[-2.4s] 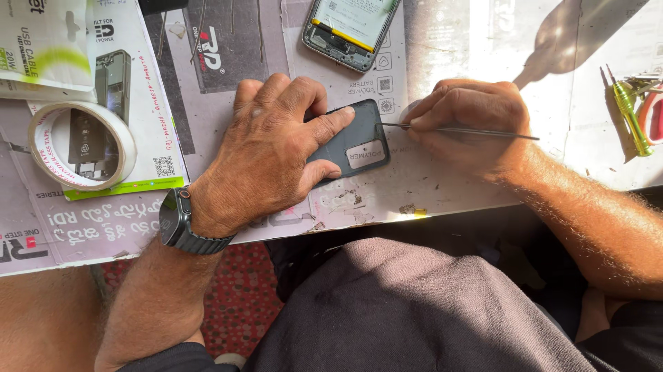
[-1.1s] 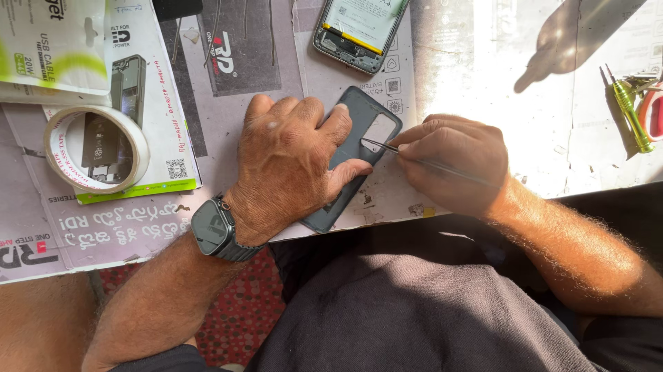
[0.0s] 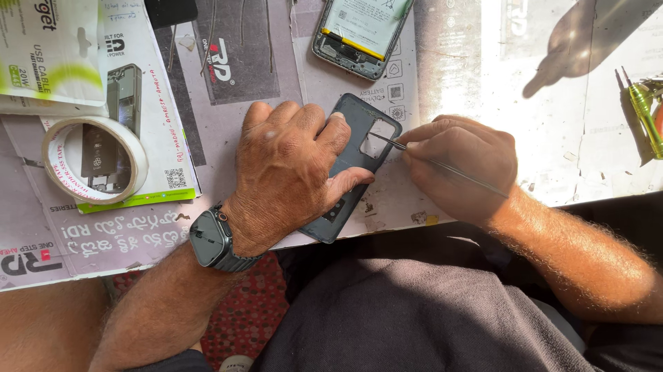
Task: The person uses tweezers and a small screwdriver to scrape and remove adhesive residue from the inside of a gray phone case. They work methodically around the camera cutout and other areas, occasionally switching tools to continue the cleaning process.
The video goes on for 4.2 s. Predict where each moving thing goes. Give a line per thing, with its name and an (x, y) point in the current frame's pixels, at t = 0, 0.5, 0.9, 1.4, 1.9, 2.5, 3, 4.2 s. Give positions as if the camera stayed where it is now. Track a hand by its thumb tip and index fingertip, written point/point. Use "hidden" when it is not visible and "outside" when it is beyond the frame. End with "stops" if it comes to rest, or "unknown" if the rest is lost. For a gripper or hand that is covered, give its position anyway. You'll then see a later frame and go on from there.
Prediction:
metal tweezers: (439, 165) (441, 154) (441, 159) (440, 154) (435, 163) (428, 176) (427, 178) (433, 185)
left hand: (370, 183)/(338, 132) (369, 183)/(335, 136) (369, 185)/(335, 139) (369, 184)/(336, 136) (369, 184)/(333, 139) (367, 186)/(332, 141) (369, 185)/(332, 140) (348, 193)/(342, 133)
right hand: (400, 157)/(417, 155) (409, 143)/(424, 140) (407, 144)/(423, 142) (406, 145)/(423, 145) (401, 159)/(417, 155) (399, 161)/(408, 160) (395, 166)/(409, 164) (392, 185)/(406, 182)

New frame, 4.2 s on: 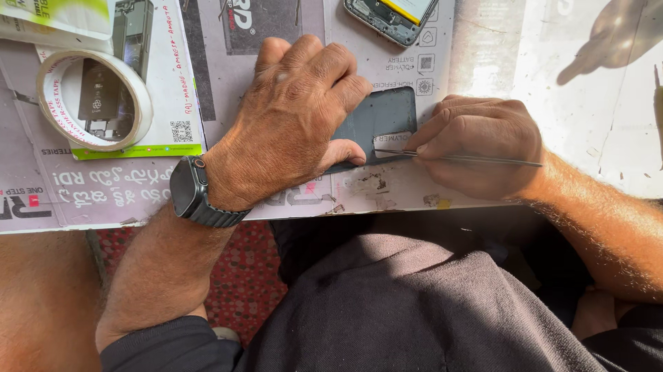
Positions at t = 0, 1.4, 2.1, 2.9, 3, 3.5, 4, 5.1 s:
gray phone back cover: (352, 129) (352, 135) (351, 133) (394, 109) (395, 109) (392, 109) (387, 101) (382, 103)
metal tweezers: (459, 157) (452, 147) (496, 147) (486, 157) (485, 133) (510, 98) (548, 81) (593, 92)
left hand: (362, 163)/(365, 94) (360, 168)/(366, 103) (356, 163)/(372, 100) (380, 142)/(407, 74) (381, 142)/(406, 75) (379, 139)/(405, 82) (378, 126)/(401, 73) (366, 122)/(386, 68)
right hand: (413, 156)/(430, 151) (416, 156)/(433, 152) (451, 161)/(466, 149) (499, 176)/(494, 152) (495, 173)/(499, 146) (496, 143)/(518, 118) (559, 124)/(582, 101) (615, 131)/(652, 122)

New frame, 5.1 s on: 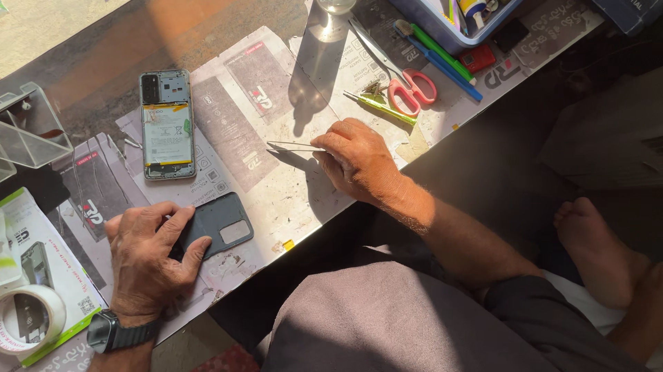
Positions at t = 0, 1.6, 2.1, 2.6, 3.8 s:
metal tweezers: (309, 148) (301, 135) (301, 135) (294, 160) (266, 164)
left hand: (208, 245)/(191, 213) (220, 234)/(197, 203) (215, 240)/(197, 205) (218, 237)/(200, 203) (212, 241)/(197, 203)

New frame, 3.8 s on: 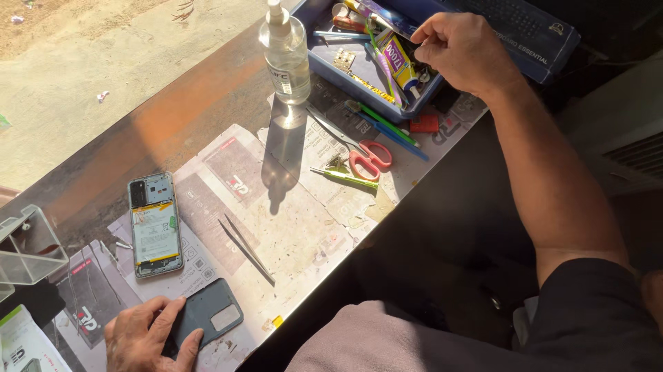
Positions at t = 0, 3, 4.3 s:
yellow-handled screwdriver: hidden (436, 17) (406, 121)
purple galaxy-print phone cover: (390, 20) (348, 65) (348, 65)
left hand: (197, 339)/(180, 304) (174, 319)/(173, 300) (190, 327)/(172, 297)
right hand: (408, 58)/(411, 46) (431, 18)/(432, 6) (417, 114)/(401, 119)

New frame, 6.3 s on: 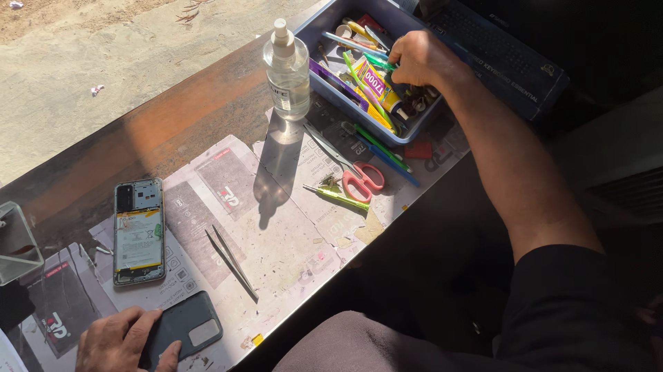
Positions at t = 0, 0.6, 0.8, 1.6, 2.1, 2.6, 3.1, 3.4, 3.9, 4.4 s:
gray phone back cover: (178, 332) (182, 319) (189, 300) (190, 306) (193, 301) (193, 316) stops
green-handled screwdriver: (381, 64) (375, 58) (304, 183) (251, 288) (244, 291) (238, 267) (226, 256) (231, 261) (235, 266) (233, 270)
left hand: (173, 347)/(156, 314) (184, 332)/(176, 301) (200, 326)/(181, 291) (203, 318)/(188, 291) (204, 318)/(188, 292) (211, 308)/(180, 281) (215, 317)/(176, 288) stops
right hand: (398, 77)/(388, 58) (376, 50)/(375, 47) (299, 188)/(295, 179) (243, 298)/(234, 293) (237, 303)/(224, 294) (229, 283)/(223, 276) (219, 271)/(215, 256) (220, 273)/(215, 258) (222, 278)/(219, 264) (221, 276)/(213, 266)

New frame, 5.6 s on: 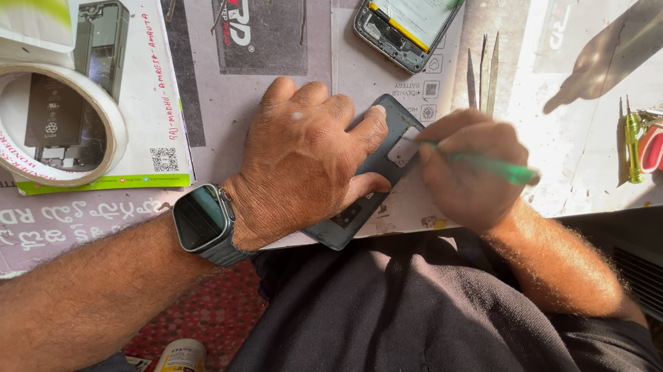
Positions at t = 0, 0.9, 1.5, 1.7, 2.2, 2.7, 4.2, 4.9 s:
gray phone back cover: (365, 172) (362, 174) (365, 172) (366, 174) (367, 172) (362, 177) (360, 184) (363, 177)
green-handled screwdriver: (471, 160) (460, 175) (457, 178) (451, 188) (475, 160) (486, 145) (472, 149) (456, 170)
left hand: (385, 196)/(376, 117) (381, 196)/(374, 116) (384, 193)/(378, 113) (385, 194)/(382, 115) (383, 196)/(379, 115) (382, 199)/(374, 115) (383, 203)/(369, 131) (384, 197)/(376, 118)
right hand: (422, 154)/(448, 145) (414, 147)/(435, 149) (413, 148)/(427, 143) (402, 141)/(404, 134) (418, 148)/(446, 139) (437, 130)/(468, 125) (427, 143)/(454, 134) (418, 147)/(448, 141)

